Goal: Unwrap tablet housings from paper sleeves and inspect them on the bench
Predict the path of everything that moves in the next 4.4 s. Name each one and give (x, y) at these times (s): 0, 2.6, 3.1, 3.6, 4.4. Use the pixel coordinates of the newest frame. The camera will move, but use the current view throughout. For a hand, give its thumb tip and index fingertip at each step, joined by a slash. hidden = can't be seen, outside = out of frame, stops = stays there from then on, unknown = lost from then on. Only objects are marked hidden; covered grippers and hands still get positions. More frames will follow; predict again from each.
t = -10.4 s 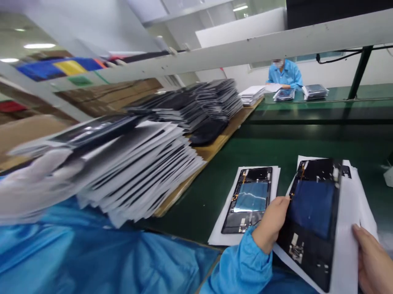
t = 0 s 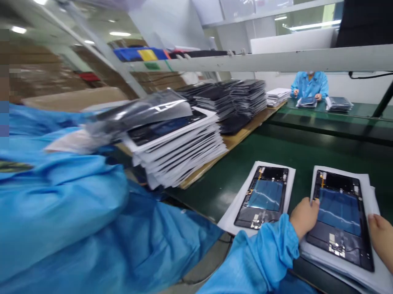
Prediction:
black tablet housing: (340, 216) (307, 229) (264, 198) (262, 195) (262, 195)
white paper sleeve: (367, 212) (340, 232) (285, 207) (238, 205) (238, 205)
white paper sleeve: hidden hidden (363, 199) (363, 199) (368, 216)
left hand: (316, 200)/(313, 205) (283, 201)/(283, 213) (244, 187)/(245, 197) (300, 194)/(300, 196) (315, 192)/(316, 201)

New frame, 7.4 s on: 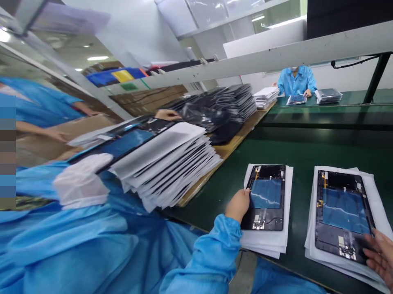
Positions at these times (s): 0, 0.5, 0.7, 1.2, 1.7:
black tablet housing: (344, 214) (344, 214) (347, 215) (359, 219) (361, 227)
white paper sleeve: (287, 204) (236, 210) stops
white paper sleeve: (375, 208) (375, 208) (375, 207) (379, 191) (387, 202)
left hand: (248, 190)/(249, 197) (313, 195)/(310, 198) (320, 196)/(317, 203) (318, 194)/(318, 204) (320, 193)/(329, 199)
right hand: (374, 233)/(370, 233) (375, 213)/(381, 212) (373, 210)/(377, 212) (378, 212)/(371, 209) (386, 217)/(378, 218)

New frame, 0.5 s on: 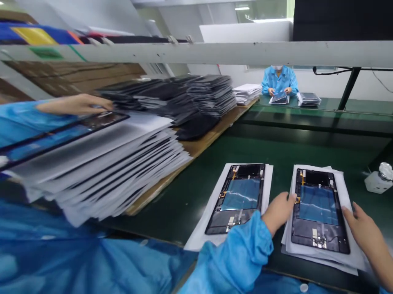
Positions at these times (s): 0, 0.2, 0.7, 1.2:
black tablet housing: (318, 208) (317, 206) (319, 207) (322, 215)
white paper sleeve: (345, 204) (344, 201) (347, 186) (353, 196)
left hand: (292, 193)/(289, 197) (298, 195)/(295, 202) (296, 193)/(296, 202) (298, 191)/(306, 197)
right hand: (343, 206)/(348, 205) (342, 204)/(345, 206) (346, 205)/(341, 203) (351, 209)/(345, 211)

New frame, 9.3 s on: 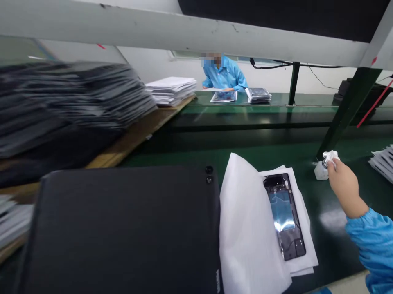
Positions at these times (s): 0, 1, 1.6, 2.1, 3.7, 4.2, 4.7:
black tablet housing: hidden (198, 289) (150, 276) (125, 279) (124, 284) stops
black tablet housing: (284, 216) (284, 216) (284, 216) (284, 216) (268, 216) (267, 228) (266, 239)
white paper sleeve: hidden (257, 259) (213, 251) (193, 249) outside stops
white paper sleeve: (303, 220) (303, 220) (303, 220) (303, 207) (302, 212) (269, 245) (296, 238)
small white wiping cloth: (331, 158) hidden hidden hidden (330, 168) hidden hidden
right hand: (329, 165)/(331, 163) (277, 220)/(253, 241) (273, 227)/(280, 217) (298, 210)/(303, 205) (299, 215)/(298, 216) (293, 241)/(293, 231) (292, 236)/(289, 226)

